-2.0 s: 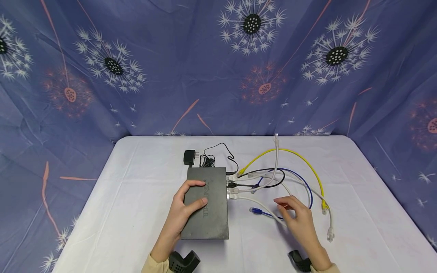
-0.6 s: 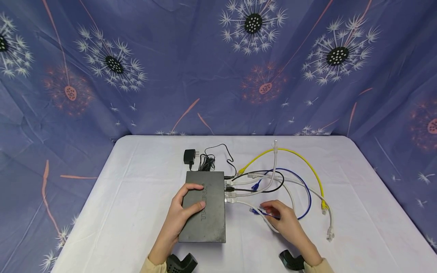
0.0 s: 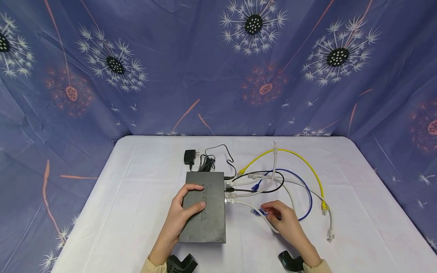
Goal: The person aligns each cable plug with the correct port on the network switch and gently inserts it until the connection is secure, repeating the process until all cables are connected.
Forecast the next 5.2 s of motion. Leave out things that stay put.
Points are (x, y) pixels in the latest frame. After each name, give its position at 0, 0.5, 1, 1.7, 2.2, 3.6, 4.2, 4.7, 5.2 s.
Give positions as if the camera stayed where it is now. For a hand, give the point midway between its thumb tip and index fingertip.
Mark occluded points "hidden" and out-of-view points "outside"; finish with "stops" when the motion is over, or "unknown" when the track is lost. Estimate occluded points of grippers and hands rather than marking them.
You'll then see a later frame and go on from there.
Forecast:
right hand: (270, 213) (274, 210) (279, 207) (281, 204) (280, 204) (250, 205) (247, 206) stops

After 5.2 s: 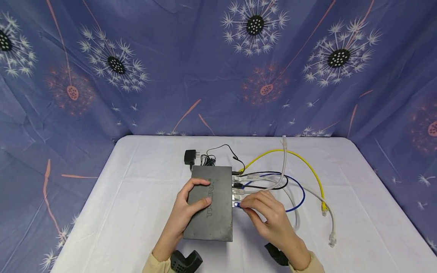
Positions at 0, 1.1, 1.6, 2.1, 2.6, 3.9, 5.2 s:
right hand: (247, 208) (248, 207) (246, 210) (258, 208) (294, 196) (322, 204) (325, 210)

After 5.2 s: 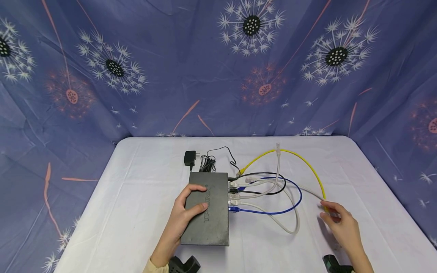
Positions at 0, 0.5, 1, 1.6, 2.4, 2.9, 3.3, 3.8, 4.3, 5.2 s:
yellow ethernet cable: (294, 154) (295, 154) (294, 155) (292, 157) (285, 164) (282, 176) (282, 188) (279, 186) (283, 186) (288, 194)
right hand: (326, 209) (325, 211) (326, 215) (326, 207) (327, 195) (325, 193) (331, 189) (311, 193) (278, 201) (248, 210)

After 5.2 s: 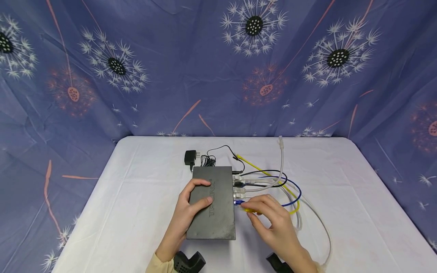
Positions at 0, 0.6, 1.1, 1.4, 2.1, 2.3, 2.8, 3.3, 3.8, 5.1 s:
yellow ethernet cable: (291, 193) (291, 192) (291, 188) (292, 188) (290, 194) (291, 194) (291, 195) (289, 193) (290, 193) (295, 202)
right hand: (248, 209) (249, 211) (248, 209) (247, 209) (248, 211) (249, 211) (250, 212) (249, 210) (251, 207) (262, 198)

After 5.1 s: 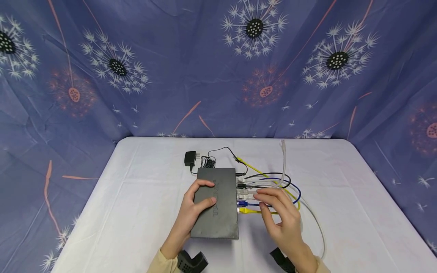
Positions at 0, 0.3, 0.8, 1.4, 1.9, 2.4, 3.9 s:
dark gray network switch: (216, 203) (216, 208) (215, 215) (214, 222) (214, 229) (216, 233) (215, 236)
left hand: (219, 192) (219, 198) (219, 205) (218, 212) (218, 220) (220, 223) (222, 222)
right hand: (262, 199) (261, 198) (262, 194) (254, 195) unknown

